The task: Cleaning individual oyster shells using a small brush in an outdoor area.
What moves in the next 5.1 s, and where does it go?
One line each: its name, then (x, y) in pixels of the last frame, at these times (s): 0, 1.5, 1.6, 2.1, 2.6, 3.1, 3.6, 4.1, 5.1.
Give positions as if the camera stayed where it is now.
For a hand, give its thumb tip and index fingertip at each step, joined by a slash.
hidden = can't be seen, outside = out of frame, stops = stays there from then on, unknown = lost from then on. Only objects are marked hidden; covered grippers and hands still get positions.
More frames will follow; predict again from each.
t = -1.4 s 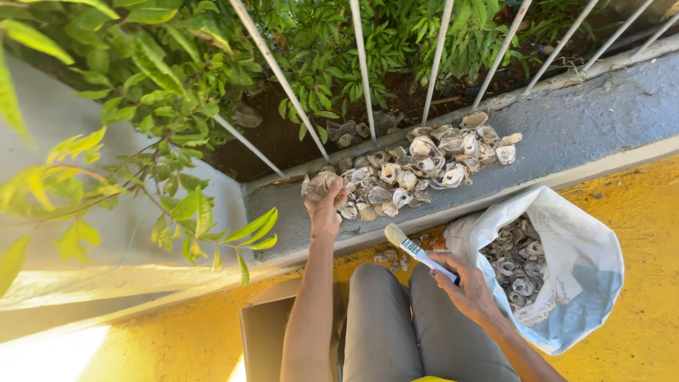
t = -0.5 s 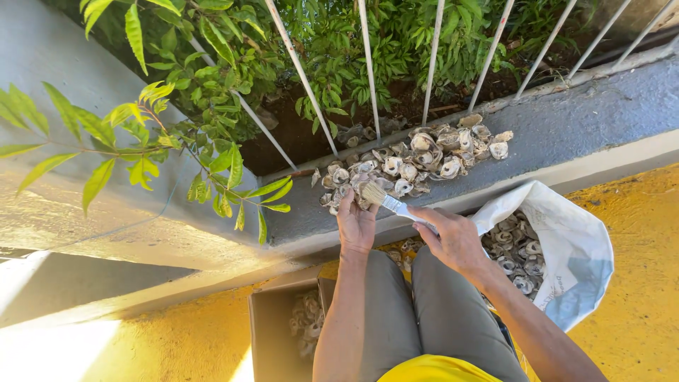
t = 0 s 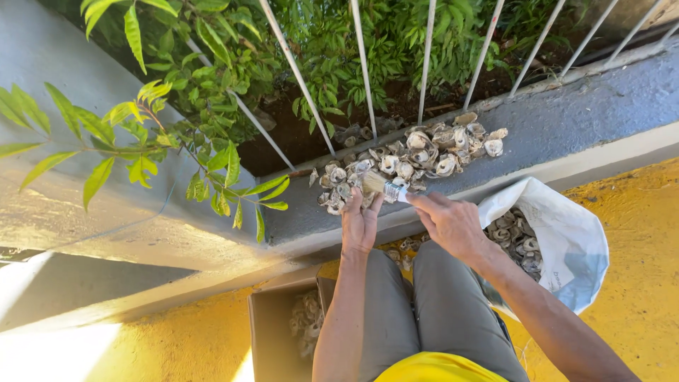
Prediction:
small paintbrush: (401, 195) (400, 195) (409, 184) (395, 199) (408, 176) (400, 188) (406, 189) (407, 186) (404, 190)
oyster shell: (362, 191) (361, 188) (362, 184) (361, 186) (362, 182) (359, 182) (359, 173) (361, 172) (365, 172)
left hand: (355, 190)/(363, 181) (352, 184)/(358, 171) (353, 184)/(362, 170) (350, 181)/(363, 167) (352, 180)/(361, 168) (351, 176)/(359, 162) (352, 175)/(360, 160) (357, 172)/(366, 160) (357, 170)/(371, 159)
right hand: (419, 210)/(410, 197) (420, 211)/(410, 198) (428, 202)/(418, 187) (412, 216)/(402, 201) (426, 198)/(418, 181) (420, 208)/(411, 193) (425, 208)/(416, 190) (423, 203)/(418, 188) (435, 211)/(410, 190)

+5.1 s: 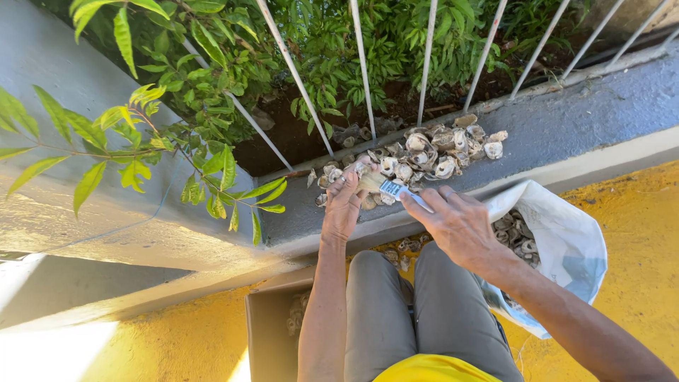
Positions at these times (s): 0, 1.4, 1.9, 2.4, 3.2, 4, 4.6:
small paintbrush: (399, 193) (400, 196) (395, 199) (408, 173) (389, 209) stops
oyster shell: (360, 175) (348, 177) (353, 175) (358, 178) (350, 187) stops
left hand: (353, 173)/(366, 162) (330, 176)/(349, 163) (336, 173)/(355, 161) (353, 182)/(362, 166) (333, 181)/(349, 169) (327, 174)/(363, 161) (327, 175)/(363, 161)
right hand: (430, 214)/(405, 193) (432, 217)/(407, 199) (427, 213)/(402, 200) (436, 198)/(415, 176) (412, 228)/(399, 209) stops

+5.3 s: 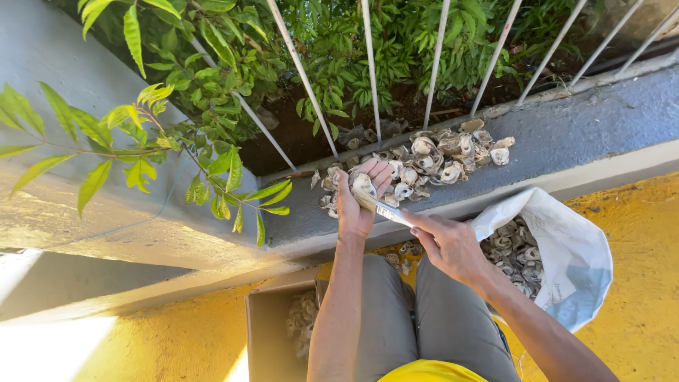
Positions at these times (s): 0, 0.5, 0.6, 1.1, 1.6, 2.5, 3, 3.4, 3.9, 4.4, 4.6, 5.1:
small paintbrush: (390, 213) (415, 182) (418, 185) (421, 196) (412, 199) (406, 199) (412, 180) (408, 194) (411, 187) (404, 193) (413, 181) (413, 184)
oyster shell: (363, 187) (372, 188) (374, 189) (377, 186) (372, 188) (372, 182) (373, 184) (370, 182) stops
left hand: (336, 171)/(375, 159) (348, 166)/(382, 159) (350, 169)/(380, 160) (364, 171)/(377, 156) (350, 175)/(373, 169) (355, 178)/(365, 172) (360, 182)/(369, 172) (356, 181)/(364, 175) (355, 182)/(362, 176) (364, 184)/(364, 166) (373, 188)/(370, 168) (373, 191)/(366, 165)
right hand: (416, 231)/(406, 213) (436, 199)/(428, 181) (440, 206)/(431, 188) (441, 216)/(435, 194) (431, 216)/(426, 200) (425, 217)/(420, 204) (430, 194)/(426, 180) (428, 209)/(422, 198) (428, 202)/(423, 192) (423, 210)/(417, 194) (431, 198)/(424, 184) (432, 201)/(428, 185)

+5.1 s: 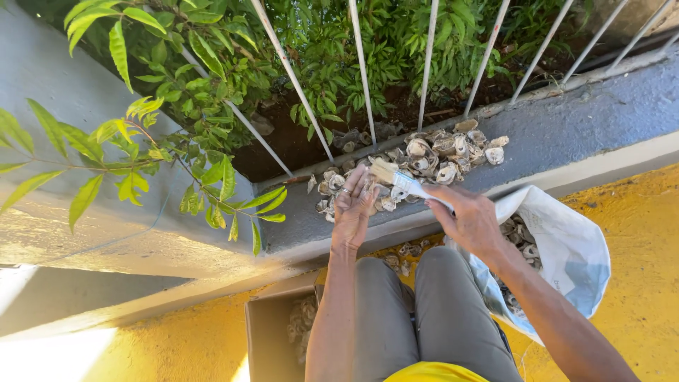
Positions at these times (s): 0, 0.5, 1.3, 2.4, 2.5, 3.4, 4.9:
small paintbrush: (411, 186) (405, 204) (426, 203) (436, 204) (439, 203) (417, 193) (404, 194)
oyster shell: (365, 184) (362, 193) (318, 225) hidden hidden hidden hidden
left hand: (371, 193)/(363, 168) (387, 190)/(371, 171) (334, 221)/(319, 212) (384, 195)/(377, 189) (404, 199)/(392, 185) (395, 182)/(378, 166) (367, 170)/(375, 159)
right hand: (430, 203)/(425, 187) (420, 219)/(416, 206) (441, 217)/(437, 202) (455, 227)/(449, 217) (457, 226)/(451, 216) (435, 216)/(430, 200) (421, 211)/(415, 191)

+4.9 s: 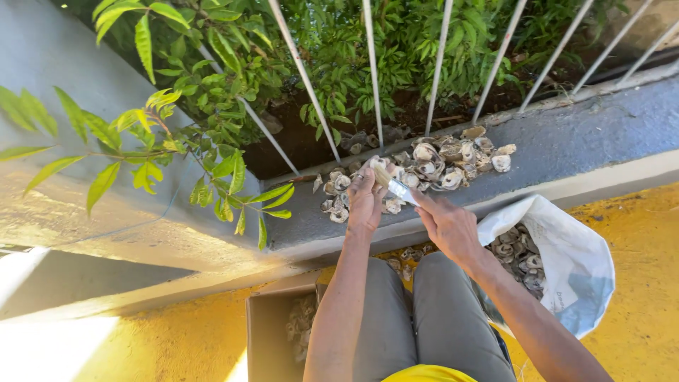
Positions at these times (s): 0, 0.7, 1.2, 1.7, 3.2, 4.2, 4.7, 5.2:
small paintbrush: (403, 193) (396, 193) (401, 187) (395, 197) (395, 195) (409, 201) (399, 217) (387, 217)
oyster shell: (376, 170) (369, 169) (364, 175) (364, 177) (363, 184) (361, 186) (357, 193) (356, 196)
left hand: (369, 169)/(377, 159) (360, 170)/(372, 161) (356, 177)/(361, 165) (357, 178)/(360, 166) (355, 185)/(365, 178) (351, 187)/(360, 179) (349, 190)/(355, 182) (337, 188)/(360, 181)
right hand: (418, 210)/(413, 191) (410, 210)/(404, 191) (416, 203)/(409, 186) (410, 211)/(403, 192) (410, 209)/(403, 191) (422, 217)/(420, 198) (415, 235)/(411, 213) (404, 235)/(398, 213)

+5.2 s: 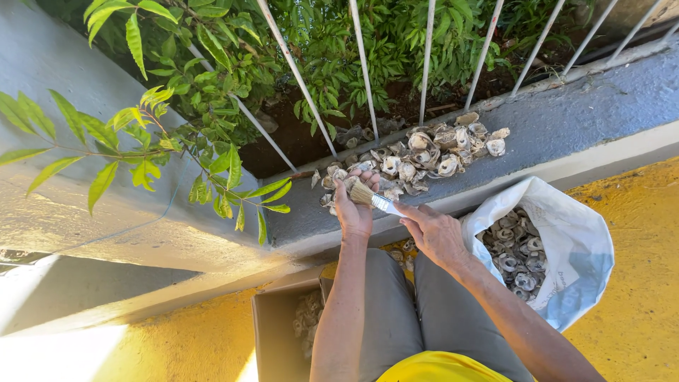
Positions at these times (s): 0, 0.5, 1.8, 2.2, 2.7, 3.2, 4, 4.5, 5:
small paintbrush: (386, 206) (393, 197) (391, 194) (391, 199) (392, 199) (397, 186) (398, 191) (389, 201) (386, 191)
right hand: (404, 222)/(396, 202) (416, 214)/(404, 194) (406, 212)/(400, 191) (406, 216)/(400, 197) (407, 219)/(402, 198) (414, 207)/(409, 185) (416, 213)/(409, 190) (406, 221)/(398, 201) (403, 208)/(397, 188)

